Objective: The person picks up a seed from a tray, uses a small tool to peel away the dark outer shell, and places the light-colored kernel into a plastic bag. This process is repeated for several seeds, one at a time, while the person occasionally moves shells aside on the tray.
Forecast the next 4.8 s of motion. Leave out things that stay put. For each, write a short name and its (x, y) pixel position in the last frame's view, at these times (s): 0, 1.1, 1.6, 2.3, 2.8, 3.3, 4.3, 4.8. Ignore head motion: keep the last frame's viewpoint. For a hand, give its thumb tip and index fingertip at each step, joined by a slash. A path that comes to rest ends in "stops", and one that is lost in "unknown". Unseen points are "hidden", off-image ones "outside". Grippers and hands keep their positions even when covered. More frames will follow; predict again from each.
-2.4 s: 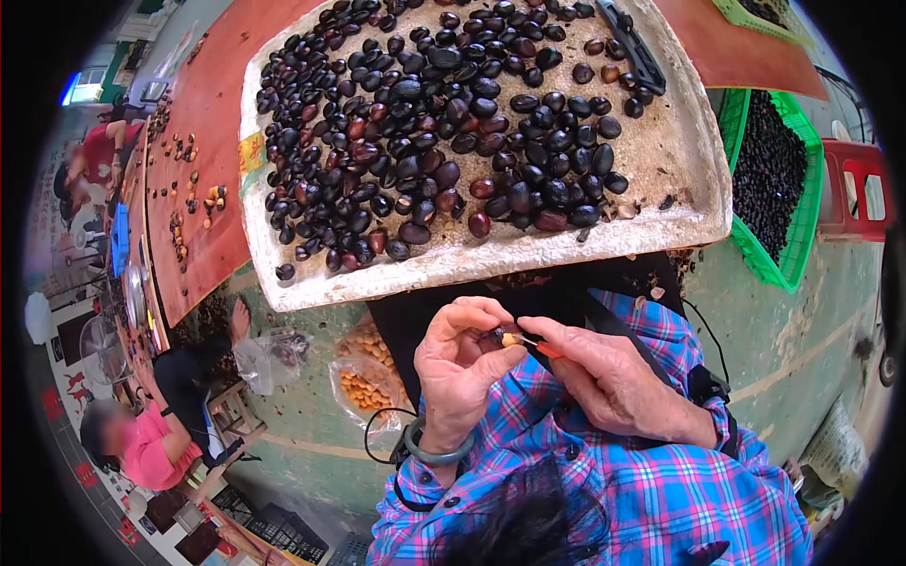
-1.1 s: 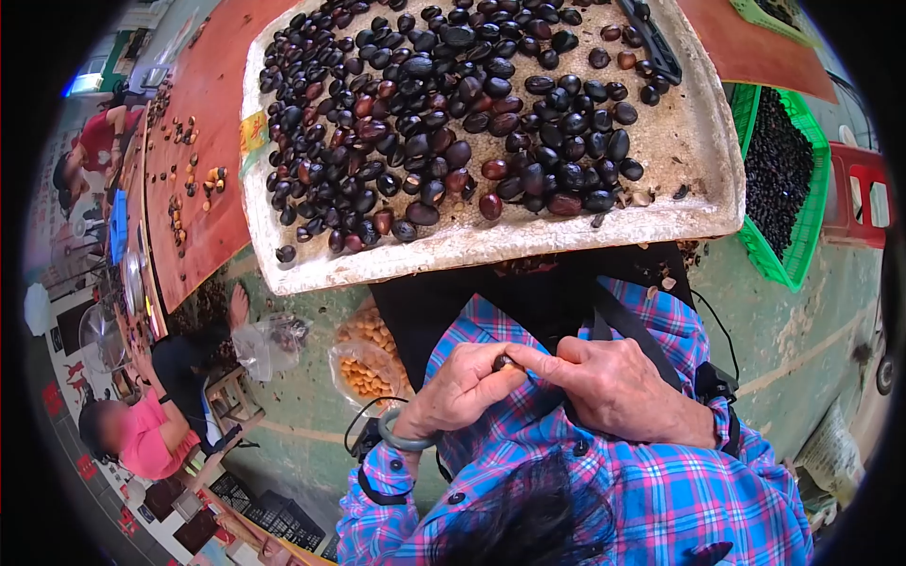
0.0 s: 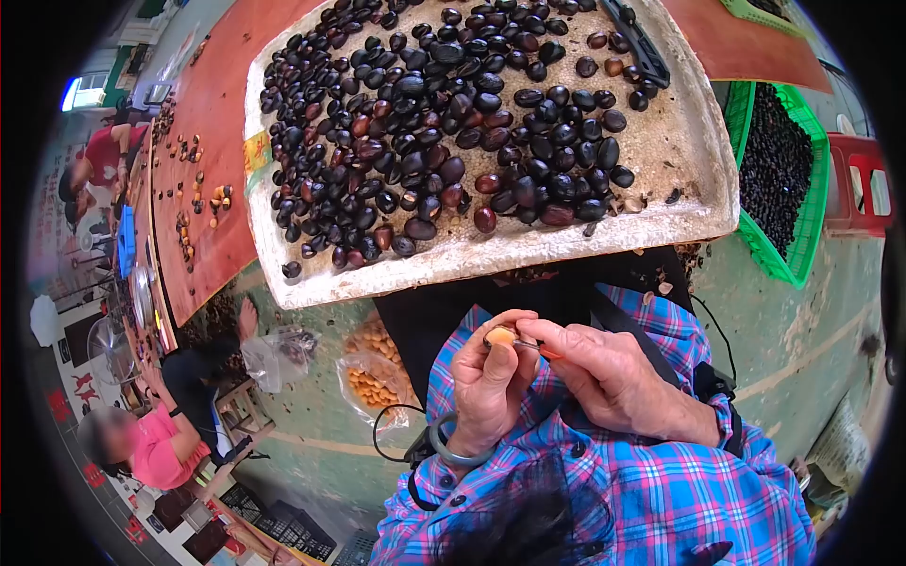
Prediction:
dark seed with pale kernel: (500, 337) (506, 344) (501, 361) (497, 390) (500, 381) (496, 368) (499, 361) (470, 369)
left hand: (501, 349)/(526, 307) (520, 353)/(516, 307) (513, 360)/(525, 349) (536, 393)/(534, 379) (528, 390)/(523, 366) (496, 386)/(503, 347) (507, 377)/(492, 345) (523, 393)/(516, 362)
right hand: (558, 368)/(527, 319) (567, 376)/(520, 318) (567, 394)/(518, 342) (558, 398)/(507, 364) (556, 395)/(505, 362) (555, 355)/(541, 322) (558, 379)/(508, 339) (556, 396)/(494, 367)

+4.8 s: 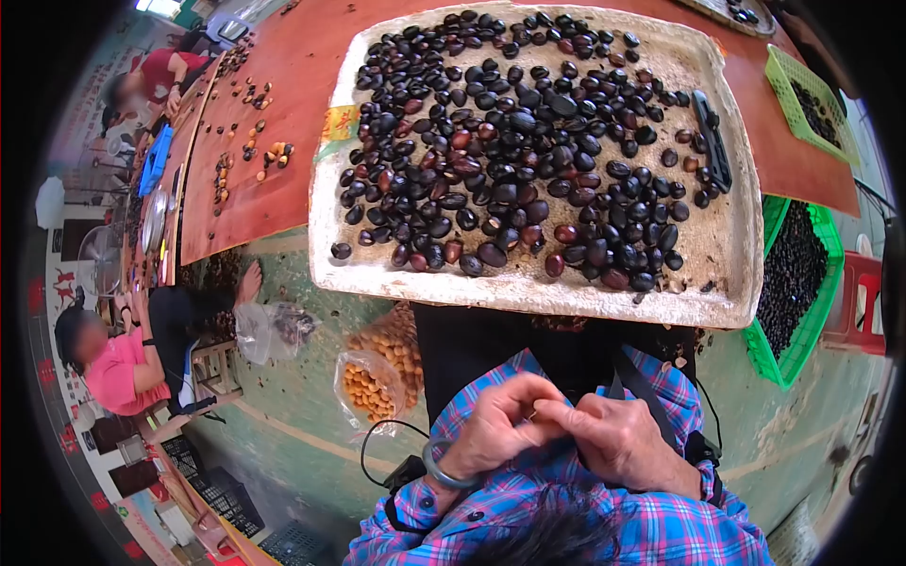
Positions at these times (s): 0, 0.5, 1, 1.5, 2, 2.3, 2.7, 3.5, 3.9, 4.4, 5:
small orange-handled knife: hidden (576, 396) (582, 368) (595, 362) (602, 373) (600, 381) (600, 382) (598, 384) hidden hidden hidden
dark seed with pale kernel: (515, 394) (486, 395) (510, 382) (537, 366) (565, 349) (572, 365) (572, 366) (575, 373) (571, 366) (568, 360) (555, 382)
left hand: (556, 425)/(556, 397) (507, 396)/(496, 380) (337, 338)/(327, 331) (489, 201)/(487, 187) (567, 363)/(567, 325) (572, 380)/(574, 348) (576, 380)/(577, 352) (575, 382)/(579, 356) (580, 378)/(577, 353) (590, 369)/(574, 345) (568, 394)/(567, 389)
right hand: (581, 434)/(544, 396) (577, 403)/(559, 373) (585, 385)/(587, 362) (601, 376)/(601, 353) (606, 389)/(600, 343) (602, 393)/(595, 352) (605, 396)/(598, 352) (609, 403)/(594, 353) (606, 403)/(589, 348) (603, 402)/(587, 349) (593, 416)/(574, 368)

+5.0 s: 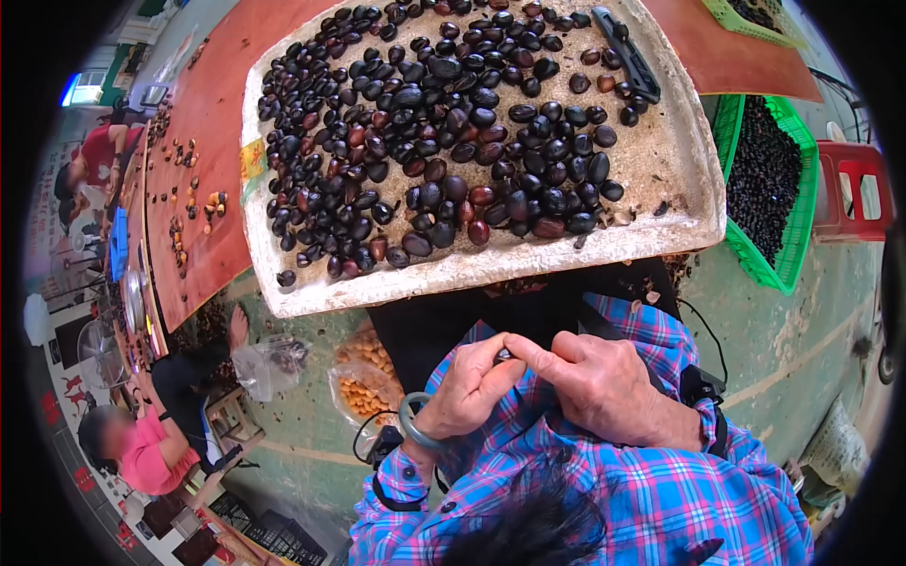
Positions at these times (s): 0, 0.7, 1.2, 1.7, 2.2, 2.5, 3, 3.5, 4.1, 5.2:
small orange-handled knife: hidden (544, 333) (538, 357) (544, 367) (549, 376) (551, 381) (536, 376) hidden hidden (525, 426)
dark seed with pale kernel: (504, 355) (504, 346) (504, 338) (506, 344) (509, 359) (501, 390) (496, 385) (500, 388) (503, 414) hidden
left hand: (520, 365)/(522, 359) (504, 378)/(531, 359) (510, 356)/(491, 318) (527, 361)/(499, 339) (535, 361)/(523, 339) (524, 394)/(524, 378) (520, 394)/(516, 392) (523, 401)/(533, 398) (526, 428)/(543, 415) (542, 430)/(520, 417)
right hand: (558, 381)/(514, 338) (557, 347)/(540, 319) (551, 369)/(526, 325) (556, 377)/(516, 322) (562, 382)/(520, 336) (558, 403)/(508, 370) (549, 387)/(529, 358) (561, 405)/(508, 372) (569, 427)/(506, 398) (556, 439)/(502, 415)

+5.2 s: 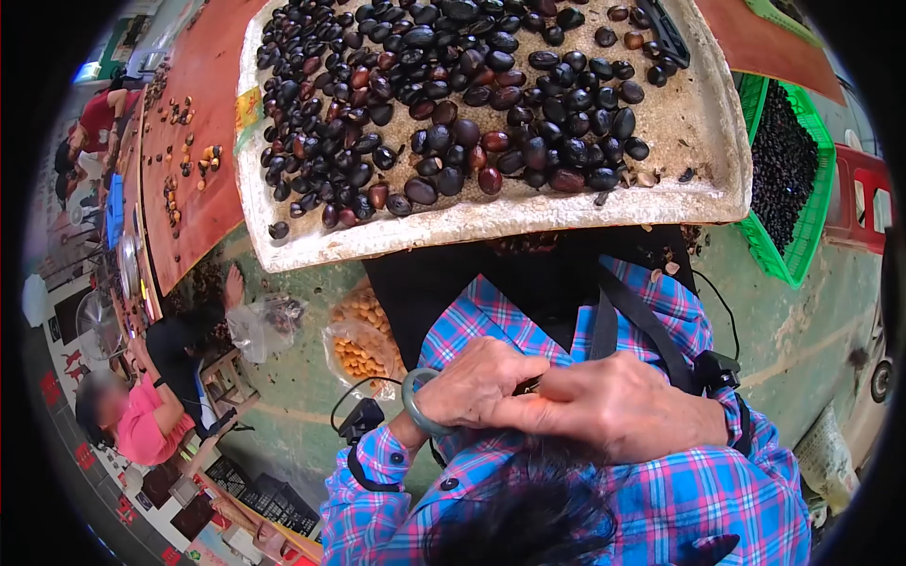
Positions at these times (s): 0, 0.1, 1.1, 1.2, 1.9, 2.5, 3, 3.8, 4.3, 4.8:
small orange-handled knife: (535, 399) hidden hidden hidden hidden (520, 299) (548, 277) (616, 240) (562, 310) (562, 326)
dark seed with pale kernel: hidden hidden (517, 364) (506, 362) (464, 353) (424, 349) hidden hidden hidden hidden
dark seed with pale kernel: hidden hidden hidden hidden hidden hidden hidden (518, 190) (521, 287) (513, 311)
left hand: (551, 403)/(527, 387) (549, 402)/(525, 383) (547, 384)/(552, 350) (532, 375)/(541, 341) (475, 380)/(486, 315) (443, 356)/(414, 300) (329, 342)/(335, 339) (526, 206)/(509, 168) (533, 315)/(513, 262) (533, 334)/(505, 282)
right hand: (568, 415)/(511, 385) (570, 399)/(523, 352) (584, 382)/(532, 339) (571, 378)/(515, 338) (520, 363)/(473, 341) (540, 314)/(523, 286) (561, 297)/(551, 266) (622, 259)/(606, 207) (573, 328)/(544, 264) (573, 343)/(543, 282)

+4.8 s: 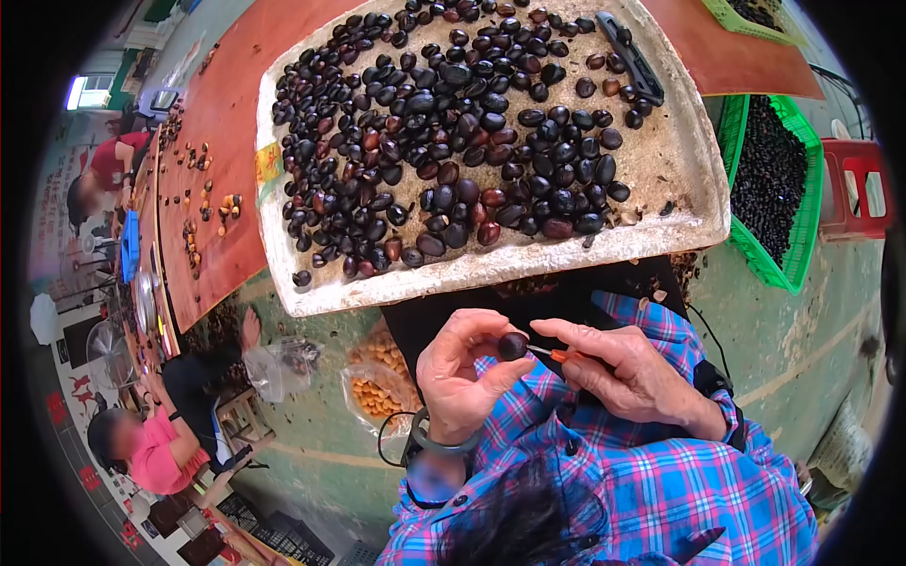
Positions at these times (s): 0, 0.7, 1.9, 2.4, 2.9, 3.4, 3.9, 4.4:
left hand: (531, 364)/(504, 321) (508, 359)/(496, 318) (513, 361)/(493, 319) (496, 348)/(490, 302) (485, 336)/(482, 288) (498, 344)/(487, 295) (516, 353)/(501, 309) (530, 358)/(490, 303)

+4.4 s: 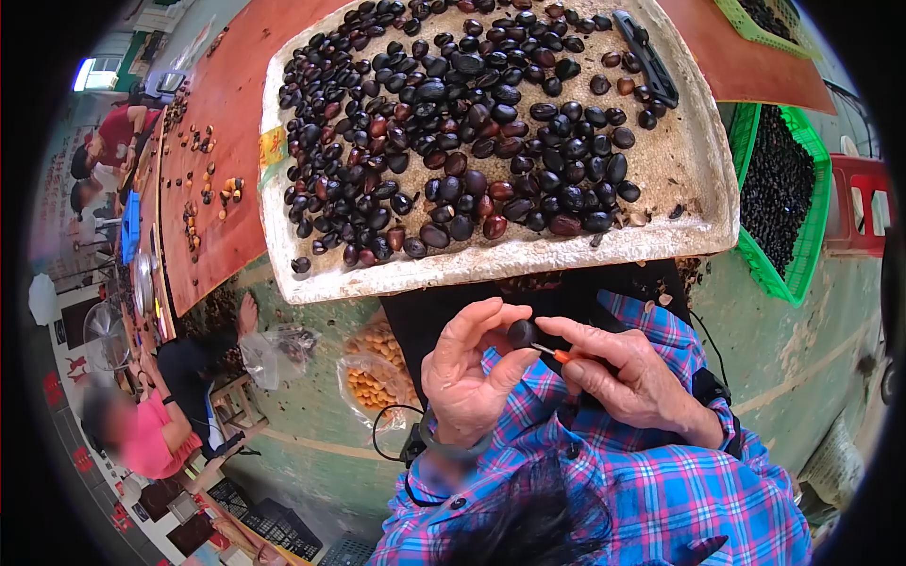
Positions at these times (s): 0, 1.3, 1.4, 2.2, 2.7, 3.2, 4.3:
small orange-handled knife: (558, 355) (573, 317) (578, 313) (609, 278) (582, 281) (579, 314) hidden
dark seed with pale kernel: (521, 334) (548, 338) (552, 331) (581, 299) (558, 288) (538, 298) (524, 287)
left hand: (533, 357)/(495, 298) (551, 353)/(539, 311) (547, 350)/(535, 300) (571, 324)/(566, 274) (565, 312)/(555, 269) (549, 321)/(535, 279) (534, 299)/(512, 271)
right hand: (568, 368)/(541, 315) (565, 342)/(547, 331) (573, 332)/(552, 329) (596, 310)/(572, 288) (581, 300)/(558, 277) (586, 333)/(558, 268) (578, 336)/(540, 270)

